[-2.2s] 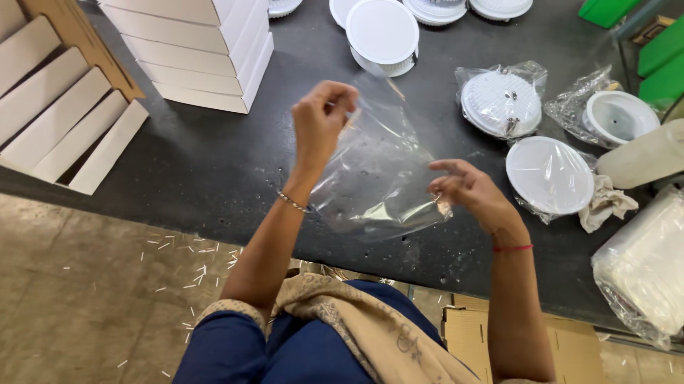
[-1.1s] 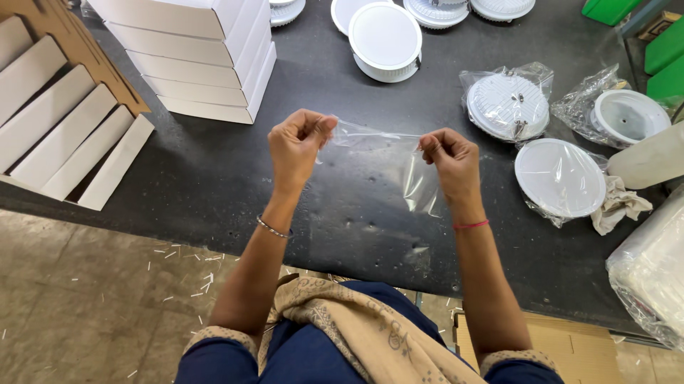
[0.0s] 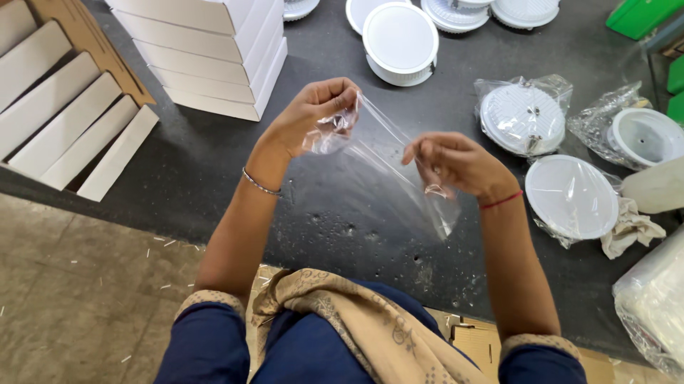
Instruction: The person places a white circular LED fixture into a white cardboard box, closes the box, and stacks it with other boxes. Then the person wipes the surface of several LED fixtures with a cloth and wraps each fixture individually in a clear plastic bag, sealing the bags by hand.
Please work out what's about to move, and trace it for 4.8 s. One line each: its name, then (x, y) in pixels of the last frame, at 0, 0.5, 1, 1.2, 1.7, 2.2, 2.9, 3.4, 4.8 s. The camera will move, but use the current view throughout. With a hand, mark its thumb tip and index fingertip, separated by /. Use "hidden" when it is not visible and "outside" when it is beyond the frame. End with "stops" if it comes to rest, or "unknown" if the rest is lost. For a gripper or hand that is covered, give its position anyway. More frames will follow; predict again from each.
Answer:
clear plastic bag: (393, 171) (441, 127) (378, 141) (347, 151) (301, 149) (288, 144) (294, 134) (302, 138) (327, 154)
white round LED fixture: (400, 38) (400, 38) (400, 38) (400, 38) (400, 38) (400, 38) (402, 28) (415, 13) (383, 189)
left hand: (354, 93)/(359, 107) (403, 195)/(410, 198) (340, 179)/(321, 148) (319, 136)/(306, 121) (260, 156)/(223, 127) (324, 167)/(326, 152) (319, 163)/(326, 140) (330, 166)/(344, 147) (368, 197)/(396, 169)
right hand: (429, 144)/(407, 160) (428, 131)/(436, 95) (366, 168)/(406, 107) (357, 178)/(383, 121) (356, 178)/(363, 158) (352, 180)/(345, 167) (411, 70)/(407, 48) (452, 20)/(447, 19) (417, 198)/(415, 184)

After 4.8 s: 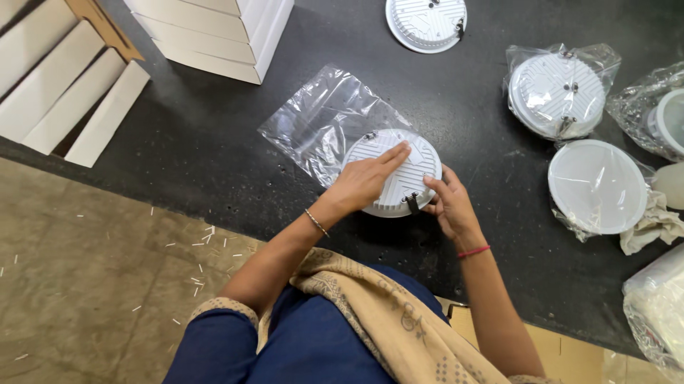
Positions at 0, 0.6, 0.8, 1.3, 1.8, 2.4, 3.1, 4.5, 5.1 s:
clear plastic bag: (331, 126) (336, 138) (337, 138) (348, 140) (341, 124) (366, 120) (384, 209) (392, 224) (392, 230)
white round LED fixture: (391, 173) (348, 148) (335, 140) (341, 135) (335, 124) (360, 127) (383, 225) (388, 236) (390, 234)
left hand: (374, 176)/(407, 147) (384, 190)/(419, 158) (378, 204)/(417, 172) (325, 188)/(351, 150) (356, 166)/(370, 148) (345, 125)/(351, 127) (365, 157)/(373, 158) (399, 206)/(398, 177) (390, 199)/(398, 196)
right hand: (427, 179)/(425, 164) (396, 161)/(386, 161) (375, 164)/(371, 149) (389, 152)/(390, 138) (407, 153)/(408, 131) (462, 150)/(460, 140) (414, 195)/(397, 182) (408, 193)/(396, 196) (407, 198)/(398, 193)

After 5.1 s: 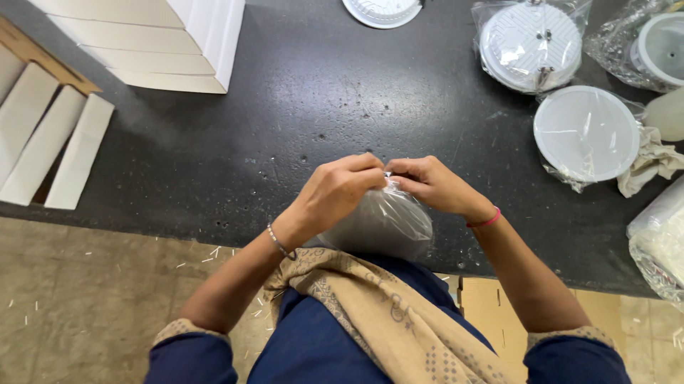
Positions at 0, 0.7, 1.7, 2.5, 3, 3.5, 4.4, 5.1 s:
clear plastic bag: (379, 217) (395, 221) (591, 130) stops
white round LED fixture: (376, 222) (391, 224) (590, 127) stops
clear plastic bag: hidden hidden hidden hidden hidden hidden (622, 255) (670, 339)
left hand: (372, 186)/(380, 182) (389, 206)/(389, 182) (410, 227)/(414, 173) (528, 295)/(554, 268) (536, 302)/(552, 277) (574, 324)/(590, 312) (579, 273)/(593, 262) (557, 301)/(586, 287)
right hand: (392, 181)/(383, 177) (398, 186)/(381, 176) (558, 164)/(563, 151) (635, 261)/(673, 251) (648, 249)/(679, 244) (633, 253)/(640, 249) (604, 281)/(600, 276) outside

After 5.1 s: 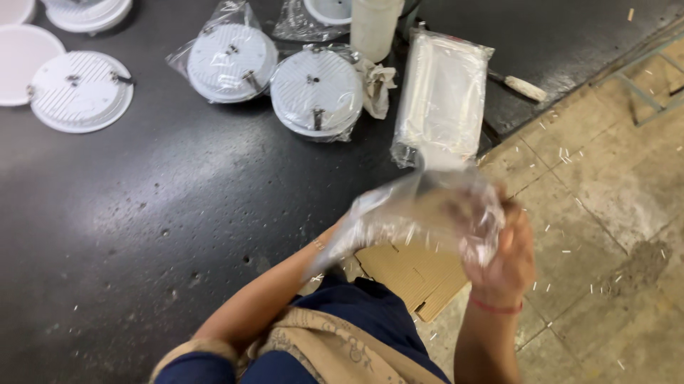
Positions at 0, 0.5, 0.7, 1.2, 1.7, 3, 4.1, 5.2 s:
clear plastic bag: (406, 219) (239, 165) (178, 183) (202, 248) (160, 259) (192, 239) (111, 275) outside
clear plastic bag: hidden hidden hidden hidden (404, 233) (429, 140) hidden hidden
left hand: (402, 224)/(410, 198) (247, 253)/(179, 200) (167, 217)/(159, 203) (183, 233)/(193, 237) (125, 255)/(94, 251) (137, 200)/(123, 200) (55, 302)/outside outside
right hand: (505, 235)/(493, 222) (280, 124)/(287, 135) (202, 140)/(212, 148) (204, 260)/(185, 232) (413, 209)/(409, 210) (406, 135)/(429, 110) (166, 218)/(159, 218) (77, 218)/(39, 195)

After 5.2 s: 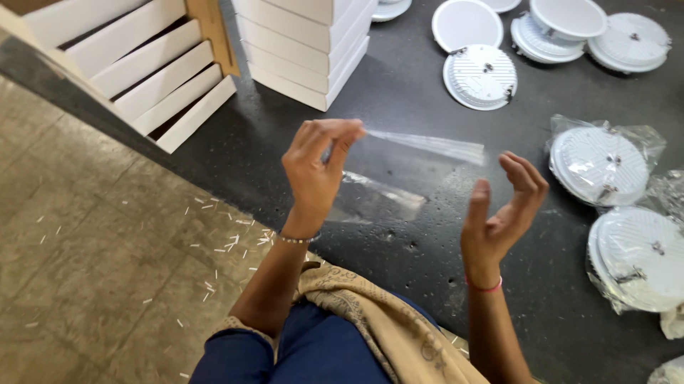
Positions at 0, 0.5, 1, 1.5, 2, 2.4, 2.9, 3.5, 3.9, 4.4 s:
white round LED fixture: (480, 77) (480, 77) (480, 77) (480, 77) (480, 77) (480, 77) (480, 77) (480, 77) (479, 83) (492, 95)
clear plastic bag: (401, 176) (383, 217) (385, 213) (402, 223) (409, 237) (387, 205) (342, 129) (330, 151) (315, 167) (311, 159)
left hand: (359, 132)/(357, 122) (394, 166)/(392, 159) (359, 159)/(365, 150) (357, 161)/(360, 160) (370, 167)/(375, 209) (348, 175)/(370, 161) (279, 112)/(308, 90) (326, 202)/(336, 189) (323, 212)/(343, 184) (328, 191)/(333, 171)
right hand: (477, 180)/(499, 157) (416, 191)/(427, 166) (445, 191)/(446, 185) (466, 179)/(462, 175) (518, 187)/(500, 208) (413, 220)/(411, 214) (390, 131)/(379, 130) (480, 104)/(487, 96) (496, 85)/(497, 86) (517, 99)/(514, 86)

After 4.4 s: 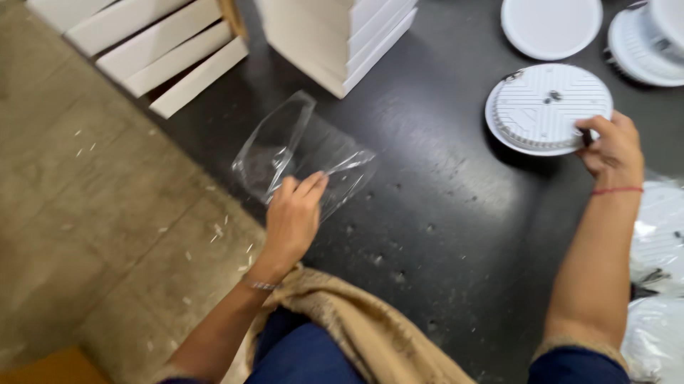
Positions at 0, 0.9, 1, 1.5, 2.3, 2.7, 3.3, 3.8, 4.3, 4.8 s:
white round LED fixture: (549, 109) (473, 317) (464, 314) (428, 288) (409, 282) (406, 263) (411, 229) (401, 207) (405, 227) (394, 297)
clear plastic bag: (302, 158) (398, 193) (399, 194) (380, 194) (375, 204) (395, 224) (403, 236) (400, 221) (414, 243) (413, 275)
left hand: (315, 198)/(325, 176) (394, 253)/(415, 250) (394, 248)/(413, 247) (374, 251)/(417, 237) (378, 269)/(426, 251) (399, 282)/(446, 266) (402, 303)/(461, 302) (320, 231)/(357, 201) (389, 239)/(405, 224) (393, 263)/(401, 247)
right hand: (581, 122)/(582, 104) (505, 364)/(524, 335) (496, 358)/(516, 331) (454, 315)/(476, 292) (441, 306)/(455, 281) (436, 287)/(445, 267) (451, 263)/(438, 246) (431, 238)/(430, 217) (461, 305)/(446, 274) (449, 285)/(440, 266)

